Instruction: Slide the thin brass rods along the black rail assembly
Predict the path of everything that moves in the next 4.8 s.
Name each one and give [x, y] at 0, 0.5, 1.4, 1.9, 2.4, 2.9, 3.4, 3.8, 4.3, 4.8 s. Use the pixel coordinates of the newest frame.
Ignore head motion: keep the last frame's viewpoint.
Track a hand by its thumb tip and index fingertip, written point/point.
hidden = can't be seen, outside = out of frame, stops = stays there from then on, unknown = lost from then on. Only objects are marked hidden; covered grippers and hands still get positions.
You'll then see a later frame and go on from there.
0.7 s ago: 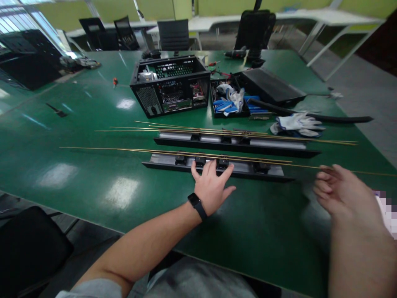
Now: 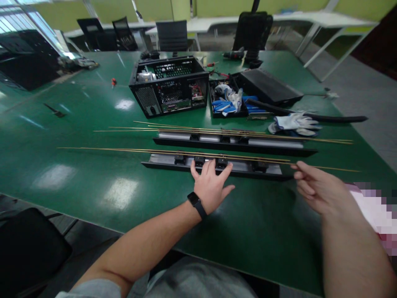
thin brass rod: [222, 157] [203, 155] [178, 154] [167, 153] [166, 153] [174, 153] [202, 155] [210, 156] [199, 154] [187, 152]
right hand: [296, 164]/[298, 165] [294, 162]/[296, 165] [290, 163]/[289, 166] [275, 158]/[280, 166] [270, 158]/[273, 165] [287, 161]/[291, 165] [333, 170]/[341, 170] [341, 174]/[352, 173] [328, 168]/[335, 169] [315, 166]/[321, 168]

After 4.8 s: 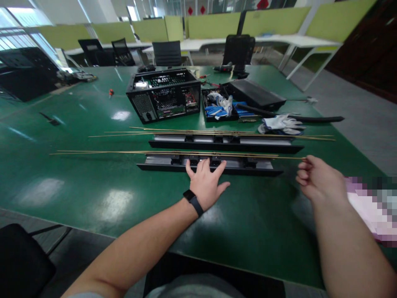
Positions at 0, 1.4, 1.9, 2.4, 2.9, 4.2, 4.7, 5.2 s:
thin brass rod: [182, 153] [178, 152] [180, 153] [181, 154] [182, 155] [160, 154] [169, 154] [198, 157]
left hand: [227, 181]/[224, 162] [220, 175]/[225, 164] [222, 177]/[225, 163] stops
right hand: [302, 158]/[307, 160] [303, 160]/[307, 162] [302, 159]/[307, 161] [303, 159]/[306, 160] [301, 155]/[305, 159] [260, 149]/[262, 158] [277, 151]/[283, 158] [325, 160]/[330, 160]

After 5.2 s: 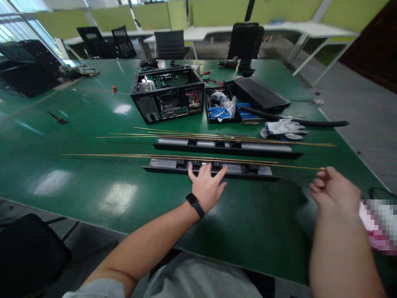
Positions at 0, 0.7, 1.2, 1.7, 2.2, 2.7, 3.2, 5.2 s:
thin brass rod: [200, 160] [187, 158] [183, 157] [182, 156] [181, 157] [180, 158] [180, 159] [189, 160]
left hand: [224, 181]/[226, 167] [224, 182]/[226, 167] [223, 181]/[226, 168] [220, 179]/[227, 171] [216, 180]/[226, 172] stops
right hand: [321, 170]/[326, 171] [298, 164]/[298, 167] [294, 166]/[295, 169] [295, 169]/[296, 171] unknown

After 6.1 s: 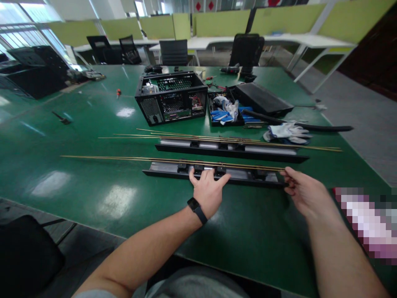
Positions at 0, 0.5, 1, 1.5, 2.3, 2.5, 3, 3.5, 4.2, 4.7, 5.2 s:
thin brass rod: [179, 161] [202, 163] [229, 166] [181, 162] [220, 165] [230, 166] [185, 161] [184, 161] hidden hidden [205, 163]
right hand: [281, 167]/[285, 172] [319, 173]/[325, 174] [344, 180]/[352, 178] [284, 167]/[287, 171] unknown

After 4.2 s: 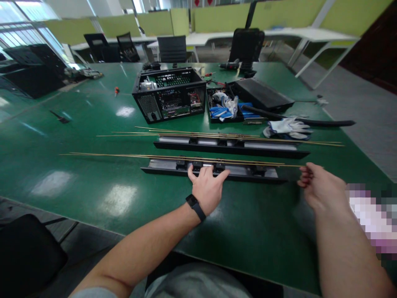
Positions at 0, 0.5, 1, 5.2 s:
thin brass rod: hidden hidden [204, 160] [194, 160]

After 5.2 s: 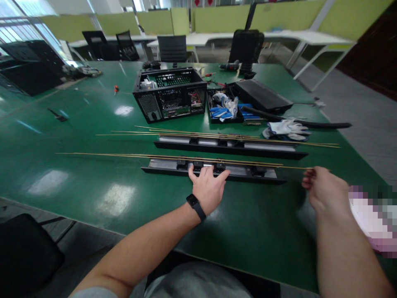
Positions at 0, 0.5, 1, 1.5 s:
thin brass rod: [194, 160] [180, 159] stops
right hand: [309, 169]/[309, 170] [293, 167]/[293, 168] stops

